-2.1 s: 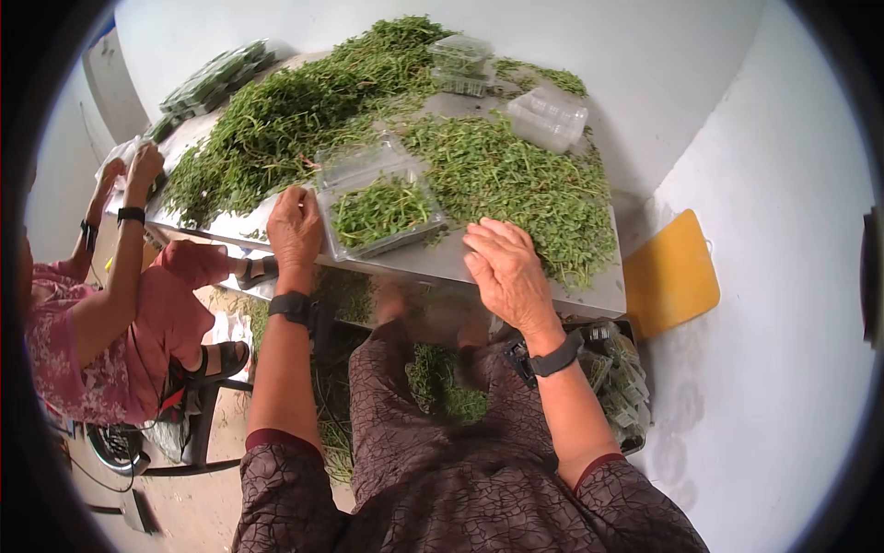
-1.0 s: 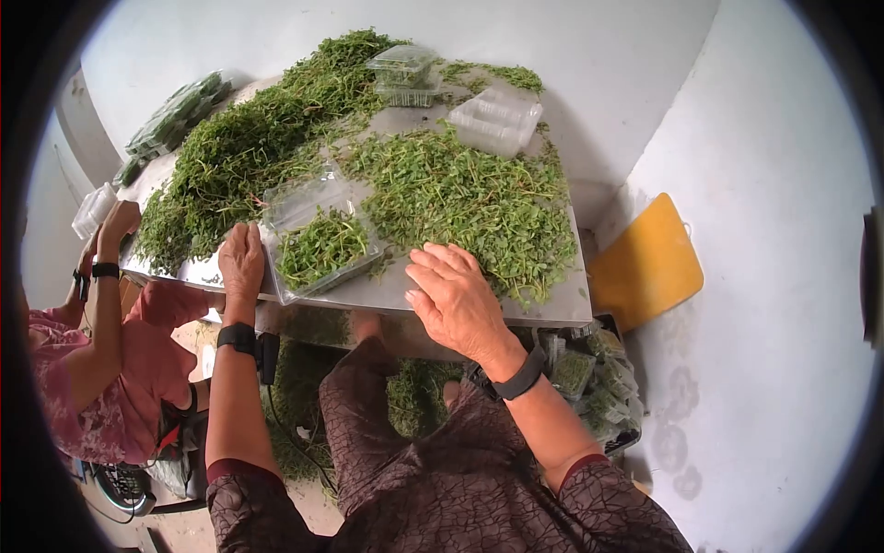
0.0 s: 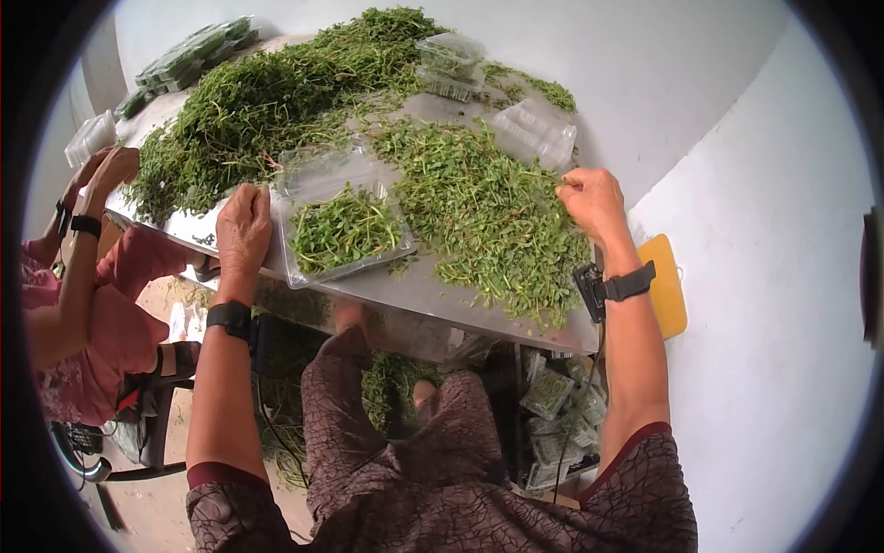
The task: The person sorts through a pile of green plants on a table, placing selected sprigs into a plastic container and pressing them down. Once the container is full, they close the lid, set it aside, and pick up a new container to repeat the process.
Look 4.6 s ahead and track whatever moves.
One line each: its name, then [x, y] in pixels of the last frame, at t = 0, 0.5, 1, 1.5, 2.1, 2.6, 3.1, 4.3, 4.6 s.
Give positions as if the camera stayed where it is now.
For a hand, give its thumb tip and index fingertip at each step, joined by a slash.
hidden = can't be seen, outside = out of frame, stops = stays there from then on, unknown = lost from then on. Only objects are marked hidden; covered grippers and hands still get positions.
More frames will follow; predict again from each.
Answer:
clear clamshell container of greens: [343, 221] [343, 221] [343, 221] [343, 221] [343, 221] [343, 221] [343, 221] [343, 221] [353, 198]
leafy green sprig: [551, 181] [512, 142] hidden hidden hidden hidden hidden hidden hidden
left hand: [263, 188]/[254, 203] [266, 191]/[257, 202] [266, 190]/[259, 201] [265, 189]/[257, 200] [258, 195]/[253, 211] [260, 213]/[260, 218] [265, 212]/[265, 212] [313, 293]/[301, 229] [325, 278]/[318, 214]
right hand: [561, 192]/[571, 197] [521, 154]/[518, 160] [463, 205]/[467, 210] [484, 289]/[487, 269] [488, 293]/[490, 271] [497, 295]/[489, 281] [498, 297]/[491, 281] [411, 247]/[413, 222] [418, 227]/[420, 210]

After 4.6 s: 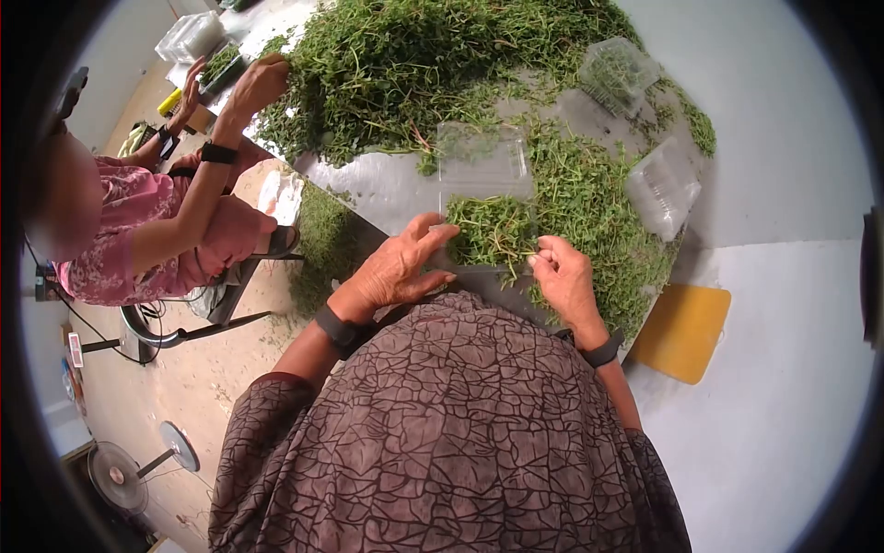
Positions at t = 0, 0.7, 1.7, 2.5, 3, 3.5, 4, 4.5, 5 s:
left hand: [450, 283]/[457, 229] [472, 269]/[487, 238] [467, 273]/[483, 238] [478, 270]/[474, 226] [470, 277]/[485, 228] [448, 250]/[455, 212] [455, 269]/[467, 243] [481, 276]/[504, 258] [494, 274]/[509, 257]
right hand: [530, 258]/[537, 241] [535, 260]/[544, 241] [518, 260]/[524, 241] [513, 264]/[519, 240] [509, 265]/[518, 241] [546, 261]/[552, 233] [526, 276]/[530, 249] [553, 275]/[556, 262] [544, 265]/[546, 264]

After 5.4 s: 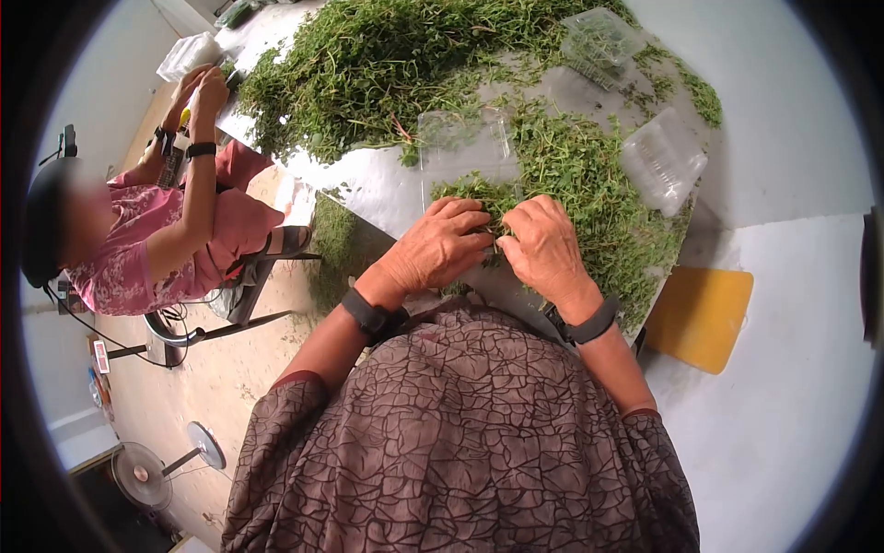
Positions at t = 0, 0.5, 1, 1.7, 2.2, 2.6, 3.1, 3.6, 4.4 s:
left hand: [478, 260]/[488, 241] [450, 254]/[464, 236] [438, 254]/[454, 234] [441, 252]/[455, 232] [445, 255]/[463, 220] [460, 244]/[470, 203] [471, 229]/[484, 192] [445, 222]/[451, 188] [417, 205]/[421, 188]
right hand: [505, 237]/[513, 230] [508, 258]/[513, 247] [505, 257]/[509, 244] [511, 233]/[510, 239] [506, 243]/[503, 236] [493, 236]/[494, 211] [493, 231]/[497, 213] [549, 201]/[553, 185] [626, 182]/[621, 187]

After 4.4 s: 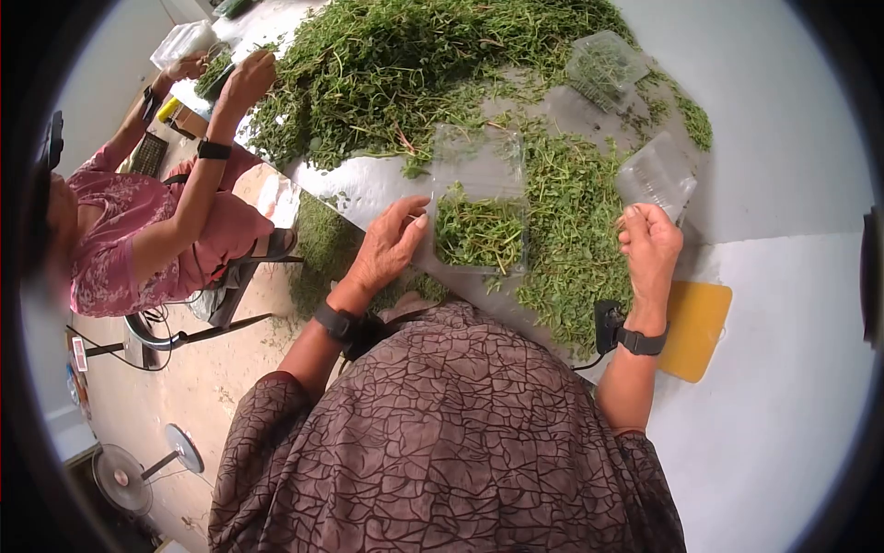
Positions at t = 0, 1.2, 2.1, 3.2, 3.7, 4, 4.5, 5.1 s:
left hand: [422, 219]/[425, 201] [410, 218]/[418, 198] [451, 240]/[457, 213] [459, 239]/[479, 205] [451, 232]/[466, 210] [447, 237]/[467, 214] [441, 251]/[463, 223] [444, 253]/[463, 224]
right hand: [627, 209]/[620, 212] [483, 229]/[488, 201] [502, 246]/[507, 217] [515, 237]/[518, 213] [523, 254]/[524, 234] [522, 254]/[525, 231] [505, 279]/[524, 232] [522, 261]/[520, 258]

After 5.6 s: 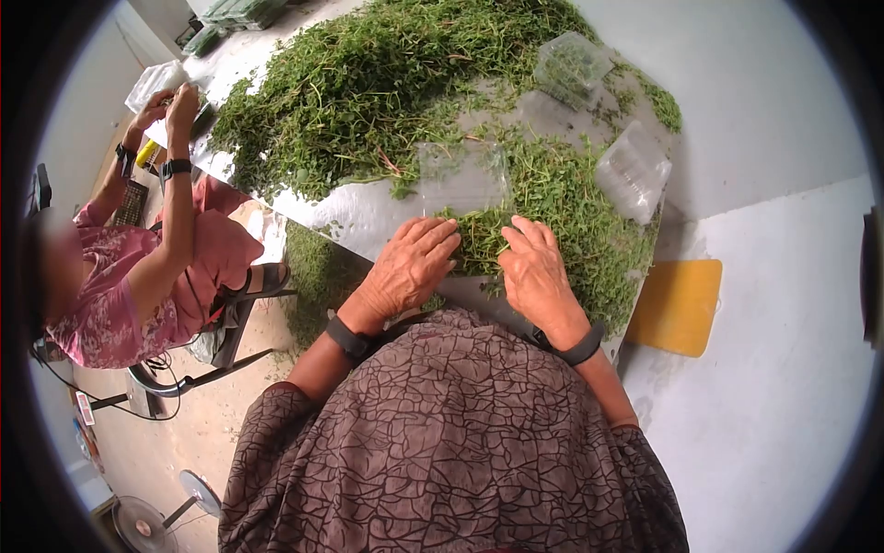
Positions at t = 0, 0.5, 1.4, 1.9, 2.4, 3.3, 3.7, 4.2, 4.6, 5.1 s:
left hand: [442, 267]/[459, 235] [460, 266]/[476, 234] [397, 250]/[405, 232] [402, 245]/[409, 233] [404, 245]/[409, 236] [404, 248]/[409, 235] [446, 289]/[455, 255] [449, 281]/[457, 251] [459, 285]/[468, 251] [459, 264]/[466, 231]
right hand: [509, 265]/[512, 266] [514, 267]/[512, 263] [571, 175]/[576, 173] [569, 192]/[567, 193] [515, 224]/[513, 224] [463, 261]/[455, 236] [467, 242]/[459, 216] [477, 230]/[470, 205] [477, 209]/[471, 193] [478, 224]/[482, 211]

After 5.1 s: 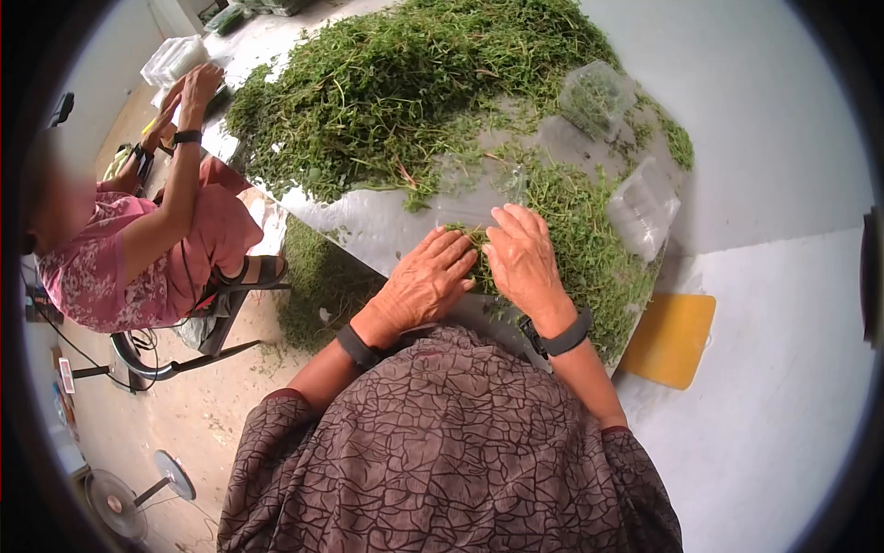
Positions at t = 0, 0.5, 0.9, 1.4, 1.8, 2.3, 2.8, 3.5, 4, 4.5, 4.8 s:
thin plant stem: hidden hidden [483, 215] [483, 220] [482, 219] [487, 229] [486, 235] [484, 231] [481, 235] [490, 228] hidden
left hand: [466, 283]/[477, 251] [463, 283]/[477, 254] [468, 273]/[480, 244] [471, 276]/[477, 246] [461, 242]/[466, 215] [469, 238]/[474, 229] [465, 244]/[478, 234] [468, 247]/[477, 240] [467, 252]/[474, 245] [464, 241]/[475, 228] [438, 244]/[453, 220]
right hand: [489, 246]/[495, 233] [503, 247]/[505, 225] [508, 244]/[510, 219] [492, 219]/[490, 207] [502, 218]/[500, 212] [501, 230]/[500, 223] [495, 240]/[497, 235] [495, 240]/[495, 236] [483, 251]/[490, 255] [509, 232]/[508, 231] [506, 250]/[503, 235]

